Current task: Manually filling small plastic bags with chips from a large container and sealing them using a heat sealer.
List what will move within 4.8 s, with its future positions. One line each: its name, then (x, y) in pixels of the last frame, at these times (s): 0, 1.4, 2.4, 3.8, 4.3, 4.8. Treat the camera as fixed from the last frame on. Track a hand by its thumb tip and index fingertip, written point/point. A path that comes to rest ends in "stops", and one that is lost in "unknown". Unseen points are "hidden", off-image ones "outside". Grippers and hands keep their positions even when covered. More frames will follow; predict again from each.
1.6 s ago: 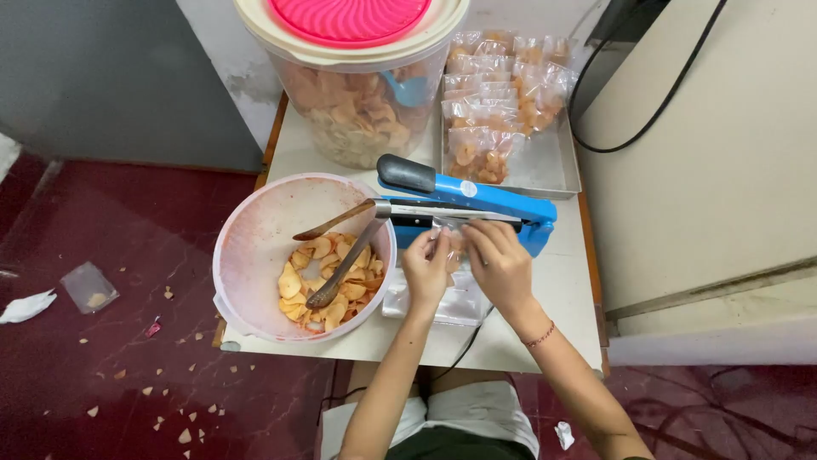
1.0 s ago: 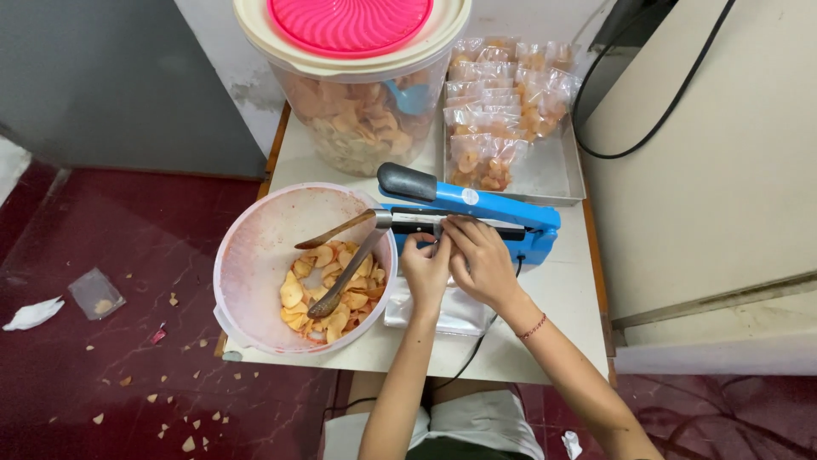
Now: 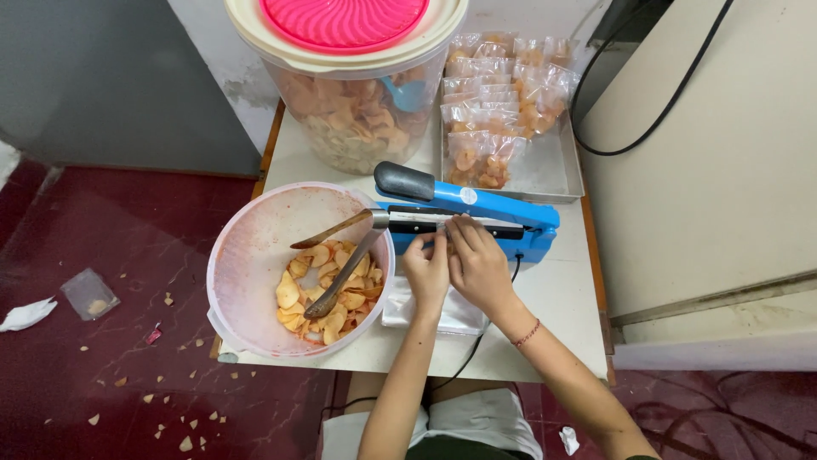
small clear bag of chips: (447, 243) (459, 253) (468, 247) (472, 251) (472, 249) (468, 255)
left hand: (442, 232)/(445, 235) (442, 236)/(445, 242) (449, 233)/(455, 238) (453, 235)/(457, 239) (452, 235)/(439, 231) (434, 113)/(432, 115)
right hand: (454, 246)/(445, 221) (513, 198)/(488, 189) (431, 157)/(434, 178) (428, 167)/(431, 188) (427, 169)/(431, 189) (437, 193)/(426, 178)

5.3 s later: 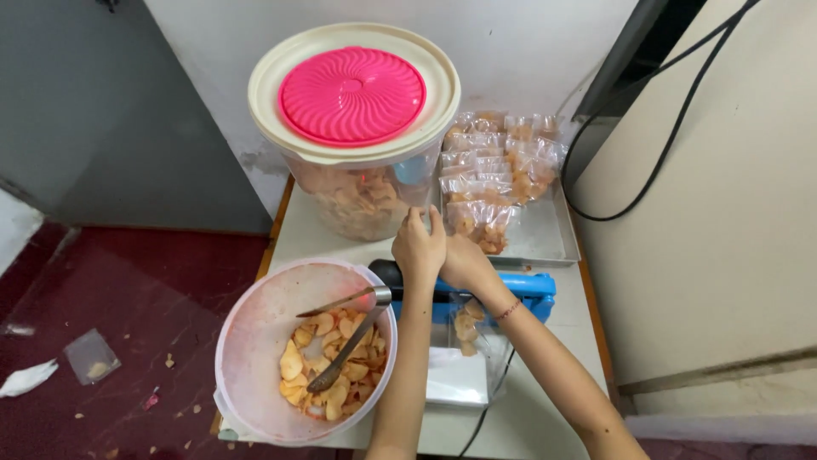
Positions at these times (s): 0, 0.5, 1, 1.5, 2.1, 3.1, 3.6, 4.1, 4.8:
blue heat sealer: (467, 293) (467, 292) (467, 291) (466, 288) (467, 290) (465, 290) (466, 304) (471, 310) (471, 310)
left hand: (433, 208)/(427, 216) (434, 208)/(430, 218) (438, 207)/(437, 231) (439, 206)/(438, 227) (441, 206)/(439, 225) (438, 206)/(436, 223) (439, 214)/(437, 212) (548, 398)/(551, 372) (458, 309)/(451, 303)
right hand: (435, 263)/(437, 260) (434, 264)/(438, 265) (436, 264)/(439, 264) (434, 264)/(437, 264) (434, 262)/(436, 264) (434, 262)/(434, 259) (436, 256)/(433, 233) (517, 264)/(511, 276) (487, 310)/(484, 315)

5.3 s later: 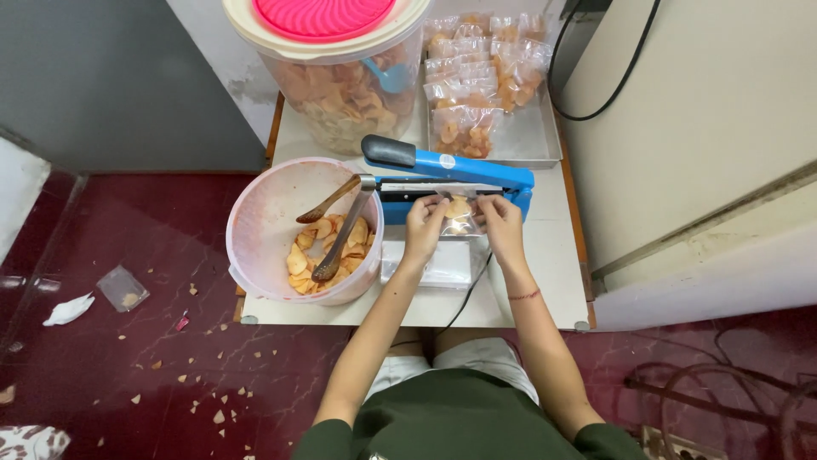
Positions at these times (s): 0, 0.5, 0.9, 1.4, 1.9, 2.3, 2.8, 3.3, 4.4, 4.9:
small clear bag of chips: (460, 212) (460, 210) (477, 217) (471, 228) (484, 240) (488, 235) (488, 239) (532, 202) (545, 74) (541, 72)
left hand: (446, 199)/(441, 197) (445, 198)/(440, 194) (432, 201)/(438, 198) (453, 205)/(450, 193) (484, 222)/(480, 214) (485, 222)/(483, 216) (481, 223)/(476, 213) (491, 193)/(497, 180) (563, 80)/(560, 71) (546, 100)/(548, 84)
right hand: (480, 198)/(474, 203) (461, 210)/(460, 191) (472, 215)/(480, 194) (503, 211)/(507, 190) (496, 216)/(500, 208) (502, 218)/(510, 215) (505, 222)/(508, 219) (543, 195)/(542, 193) (535, 89)/(554, 76) (536, 81)/(570, 45)

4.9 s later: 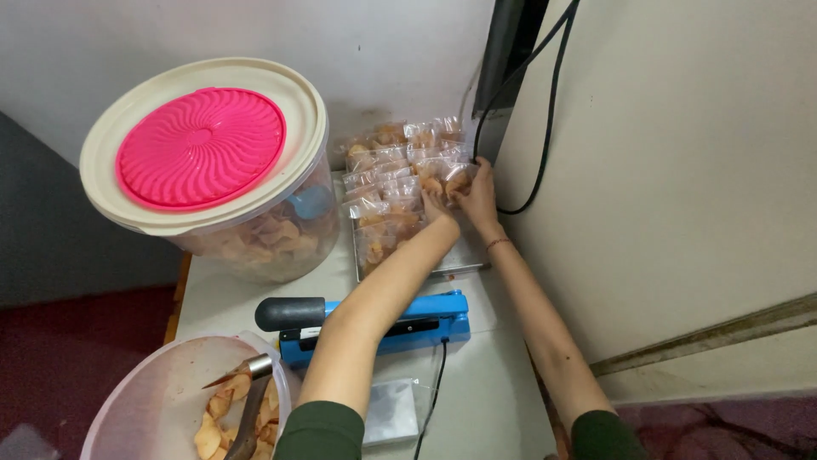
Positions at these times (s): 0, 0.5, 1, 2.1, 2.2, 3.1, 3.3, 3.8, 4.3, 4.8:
small clear bag of chips: (454, 183) (453, 183) (441, 182) (431, 200) (429, 199) (414, 180) (415, 192) (422, 181) (445, 196) (443, 188)
left hand: (465, 210)/(465, 192) (456, 221)/(458, 204) (424, 228)/(431, 218) (412, 228)/(415, 214) (408, 227)/(412, 213) (435, 220)/(408, 177) (434, 227)/(427, 205) (443, 220)/(414, 172) (428, 173)/(427, 170) (424, 173)/(426, 169)
right hand: (450, 193)/(477, 158) (454, 199)/(469, 158) (460, 182)/(463, 161) (442, 192)/(440, 188) (442, 190)/(438, 180) (419, 173)/(421, 171) (418, 170)/(421, 171) (415, 192)/(419, 183) (441, 203)/(450, 185) (450, 196)/(456, 185)

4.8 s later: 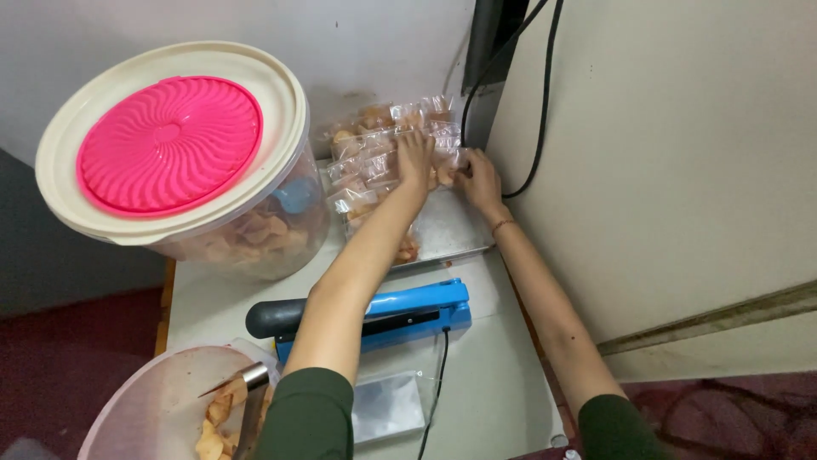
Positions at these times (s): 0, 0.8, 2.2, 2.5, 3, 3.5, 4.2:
small clear bag of chips: (446, 167) (446, 171) hidden (429, 195) stops
right hand: (453, 175)/(458, 164) (447, 181)/(472, 150) (452, 217)/(469, 184) (427, 420)/(414, 401) (432, 409)/(431, 396) (410, 416)/(421, 411) (403, 418)/(416, 411)

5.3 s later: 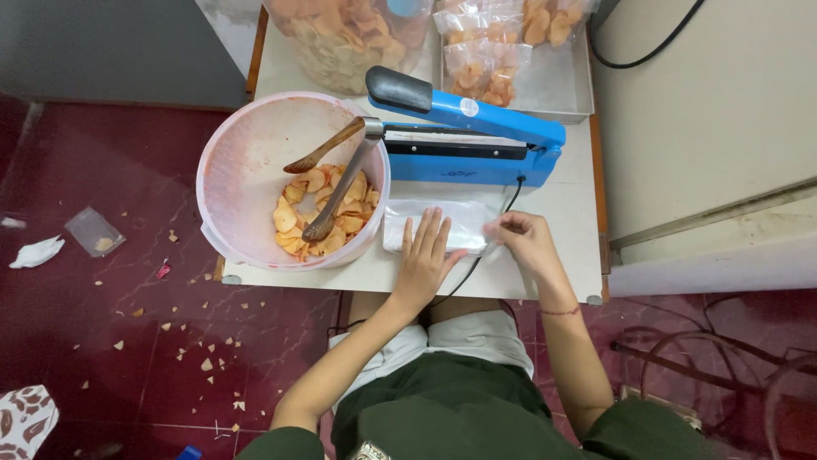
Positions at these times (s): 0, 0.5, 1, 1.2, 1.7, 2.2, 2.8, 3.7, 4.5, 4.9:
empty clear plastic bag: (460, 226) (587, 233) (497, 267) (463, 272) (299, 305) (257, 311) (154, 296) (208, 308) (232, 299) (221, 305)
metal tongs: (337, 166) (337, 166) (337, 166) (337, 166) (337, 182) (330, 182) (184, 184) (184, 184) (334, 182) (310, 163)
left hand: (467, 252)/(450, 220) (467, 254)/(454, 220) (493, 282)/(502, 276) (448, 295)/(452, 290) (285, 305)/(306, 289) (224, 301)/(235, 294) (99, 335)/(84, 302) (188, 368)/(162, 263) (276, 294)/(262, 294) (270, 303)/(258, 304)
right hand: (487, 230)/(489, 227) (597, 220)/(593, 210) (503, 256)/(501, 249) (472, 231)/(462, 221) (360, 201)/(335, 155) (355, 204)/(343, 159) (215, 298)/(202, 275) (241, 258)/(226, 265) (357, 213)/(327, 157) (342, 164)/(330, 148)

